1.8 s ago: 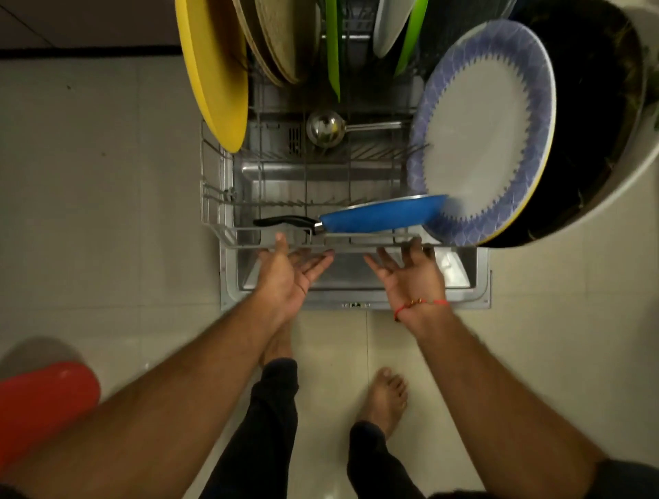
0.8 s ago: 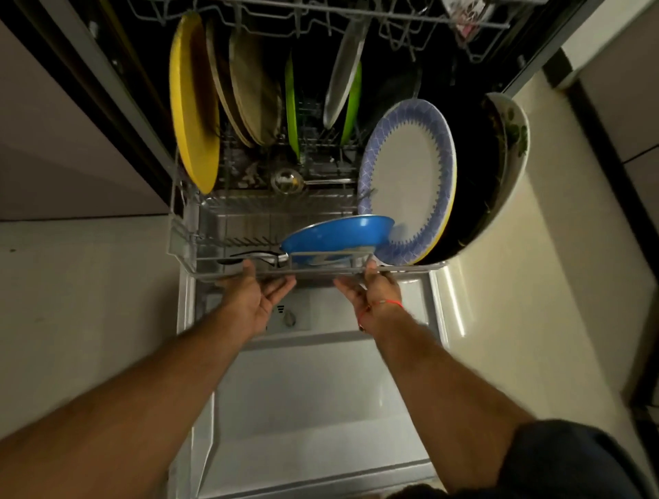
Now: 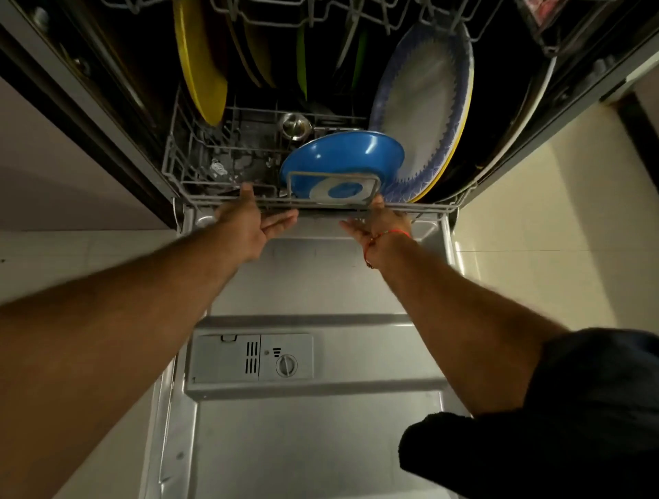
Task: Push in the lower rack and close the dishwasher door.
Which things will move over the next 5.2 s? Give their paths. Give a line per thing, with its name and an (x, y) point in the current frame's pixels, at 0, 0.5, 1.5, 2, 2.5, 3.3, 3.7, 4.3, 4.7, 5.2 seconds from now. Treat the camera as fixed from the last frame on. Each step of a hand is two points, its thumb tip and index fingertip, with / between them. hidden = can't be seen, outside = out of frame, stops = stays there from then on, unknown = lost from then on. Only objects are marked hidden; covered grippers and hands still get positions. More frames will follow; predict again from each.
lower dishwasher rack with dishes: (319, 139) (315, 132) (323, 158) (323, 158) (323, 158) (323, 158) (323, 158) hidden hidden hidden
silver dishwasher door: (314, 360) (314, 360) (314, 360) (314, 360) (314, 360) (331, 297) (349, 278) (352, 103) (352, 56) (352, 47)
left hand: (250, 183)/(264, 194) (250, 155)/(273, 173) (290, 348)/(274, 287) outside outside outside outside unknown
right hand: (369, 196)/(370, 203) (370, 171)/(365, 178) (367, 331)/(364, 298) outside outside outside unknown

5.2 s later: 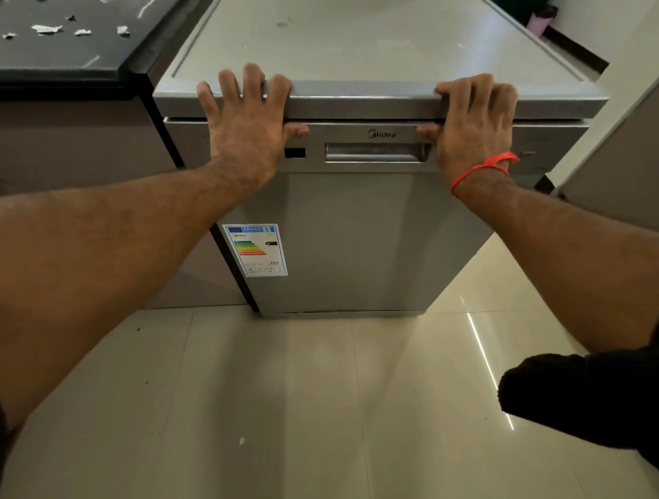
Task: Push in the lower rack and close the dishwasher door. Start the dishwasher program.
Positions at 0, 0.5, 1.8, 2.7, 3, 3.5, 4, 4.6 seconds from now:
silver dishwasher door: (355, 221) (356, 219) (343, 209) stops
left hand: (301, 133)/(276, 88) (302, 124)/(272, 85) (281, 110)/(286, 74) outside outside outside outside outside
right hand: (425, 126)/(449, 90) (420, 122)/(453, 89) (440, 110)/(439, 88) outside outside outside outside outside

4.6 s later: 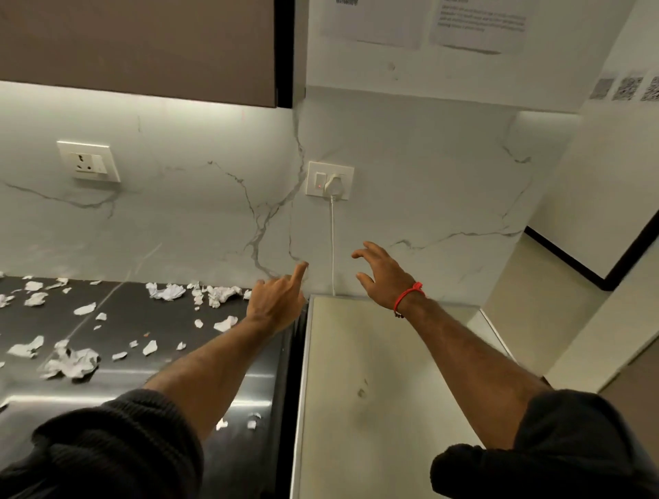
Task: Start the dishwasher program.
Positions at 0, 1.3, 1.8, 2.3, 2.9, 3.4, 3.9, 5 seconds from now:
left hand: (300, 288)/(302, 257) outside outside outside outside outside outside outside
right hand: (361, 274)/(355, 257) outside outside outside outside outside outside outside

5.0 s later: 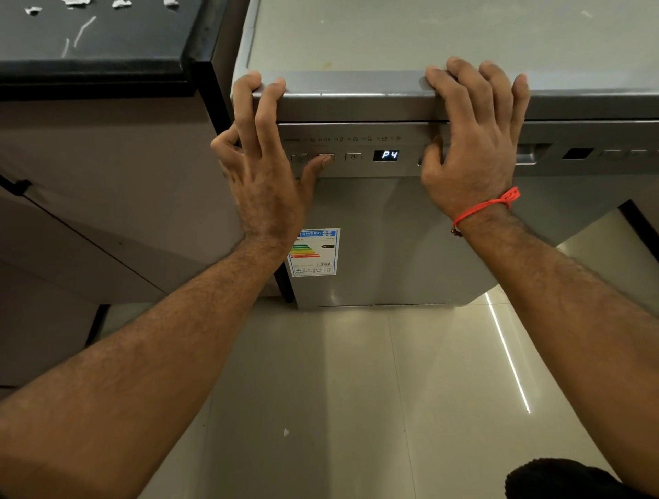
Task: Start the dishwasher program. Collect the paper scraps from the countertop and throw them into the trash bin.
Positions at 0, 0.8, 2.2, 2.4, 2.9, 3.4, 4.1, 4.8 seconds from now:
left hand: (342, 147)/(275, 93) (387, 224)/(395, 143) (562, 176)/(602, 78) (556, 178)/(608, 75) (367, 185)/(356, 83) (311, 191)/(292, 91) (270, 174)/(298, 78) (257, 151)/(300, 65)
right hand: (437, 141)/(442, 69) (522, 218)/(510, 151) (572, 242)/(574, 226) (570, 243)/(570, 231) (512, 214)/(491, 193) (451, 188)/(459, 98) (485, 148)/(455, 84) (486, 94)/(459, 88)

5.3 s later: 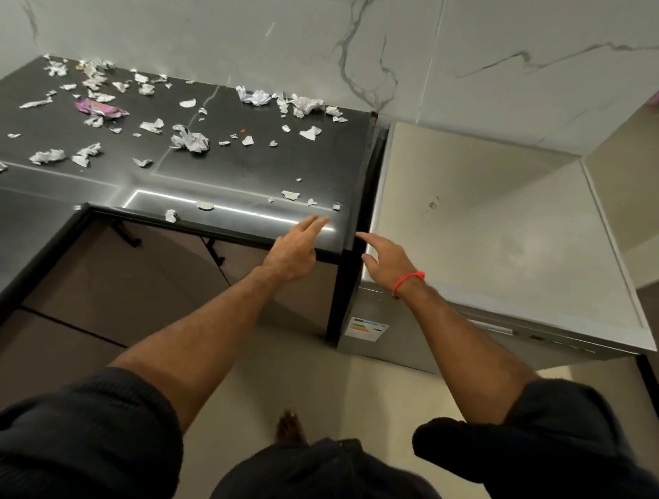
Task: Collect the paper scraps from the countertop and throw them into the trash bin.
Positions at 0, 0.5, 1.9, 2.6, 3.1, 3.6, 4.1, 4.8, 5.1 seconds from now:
crumpled paper ball: (191, 140) (191, 140) (190, 136) (196, 117) (196, 117) (196, 117) (196, 117) (204, 132) (179, 139)
long crumpled white paper: (306, 104) (306, 104) (306, 104) (306, 104) (306, 104) (306, 104) (270, 103) (238, 111) (212, 107)
flat white paper scrap: (310, 133) (310, 133) (310, 133) (310, 133) (309, 128) (232, 133) (232, 132) hidden hidden
small oblong paper scrap: (290, 194) (290, 194) (185, 177) hidden hidden hidden hidden hidden hidden
left hand: (301, 252)/(321, 217) (233, 223)/(207, 198) (174, 159)/(184, 142) (193, 184)/(212, 172) (212, 150)/(220, 127) (220, 145)/(213, 124) (225, 153)/(225, 111) (243, 131)/(251, 117) (233, 119)/(231, 115)
right hand: (363, 255)/(357, 232) (310, 205)/(330, 182) (198, 151)/(210, 135) (236, 165)/(261, 159) (286, 139)/(306, 124) (252, 133)/(248, 116) (271, 118)/(284, 107) (271, 129)/(268, 109) (271, 132)/(268, 114)

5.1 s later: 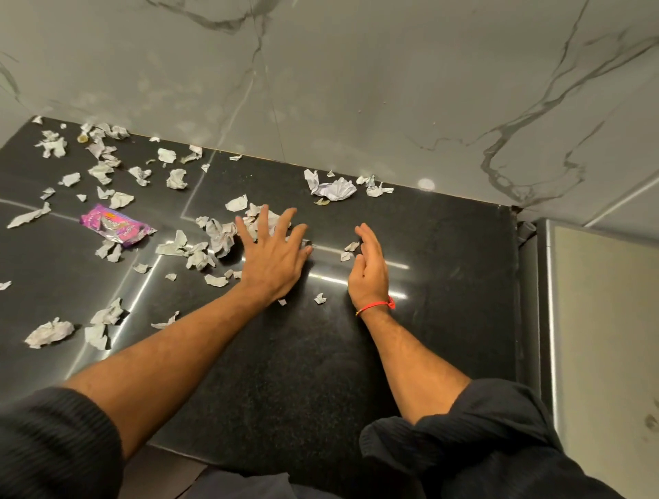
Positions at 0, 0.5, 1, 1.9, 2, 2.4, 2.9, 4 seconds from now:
crumpled lavender-white paper: (331, 187) (307, 204) (284, 245) (282, 252) (275, 259) (239, 285) stops
long crumpled white paper: (273, 226) (274, 299) (274, 299) (274, 299) (274, 299) (241, 337) (177, 337) (164, 349)
small torn paper bits: (375, 186) (375, 186) (365, 185) (327, 252) (308, 270) (272, 316) hidden hidden
left hand: (306, 249)/(300, 233) (336, 216)/(336, 204) (308, 268)/(311, 235) (303, 278)/(307, 246) (294, 286)/(302, 258) (189, 342)/(179, 296) (94, 387)/(78, 362) (80, 402)/(89, 394)
right hand: (362, 263)/(356, 232) (357, 258)/(360, 228) (335, 208)/(350, 183) (320, 260)/(321, 239) (304, 279)/(310, 253) (242, 332)/(274, 276) (174, 353)/(191, 302) (187, 364)/(178, 357)

